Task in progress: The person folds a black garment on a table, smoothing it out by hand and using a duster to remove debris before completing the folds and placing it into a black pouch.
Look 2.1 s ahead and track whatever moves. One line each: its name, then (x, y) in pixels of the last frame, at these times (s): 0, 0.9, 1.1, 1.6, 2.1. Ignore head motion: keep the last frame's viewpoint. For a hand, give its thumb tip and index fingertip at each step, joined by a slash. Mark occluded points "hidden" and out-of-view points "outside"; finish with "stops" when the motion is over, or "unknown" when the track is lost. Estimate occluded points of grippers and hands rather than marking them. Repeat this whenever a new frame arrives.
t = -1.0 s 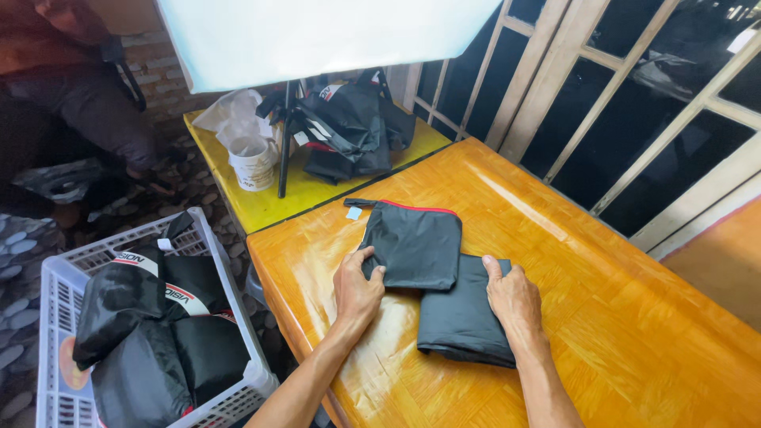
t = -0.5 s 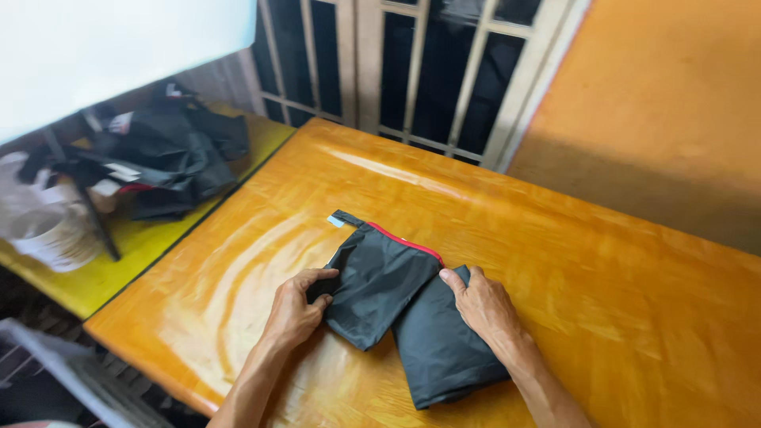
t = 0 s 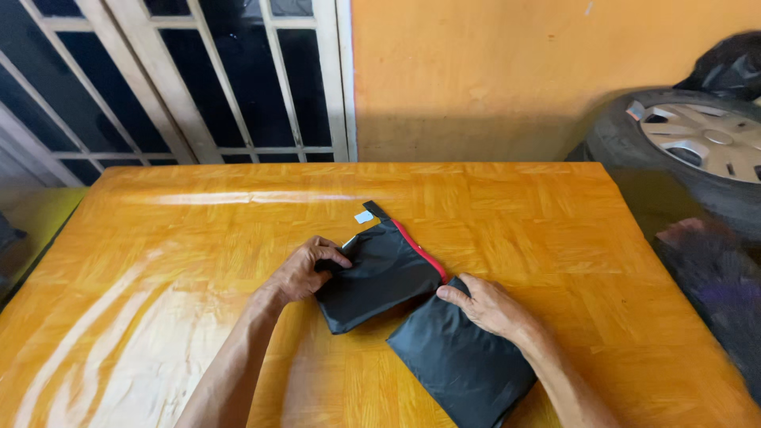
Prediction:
black pouch with red zipper: (376, 276) (363, 248) (368, 245) (374, 244) (380, 247)
folded black garment: (464, 354) (470, 351) (466, 337) (463, 329) (469, 332)
left hand: (331, 281)/(348, 271) (404, 278)/(401, 274) (403, 279)/(404, 275) (402, 285)/(401, 281) (408, 288)/(410, 283)
right hand: (435, 287)/(455, 296) (460, 285)/(471, 300) (466, 275)/(475, 291) (471, 270)/(476, 286) (476, 271)/(481, 288)

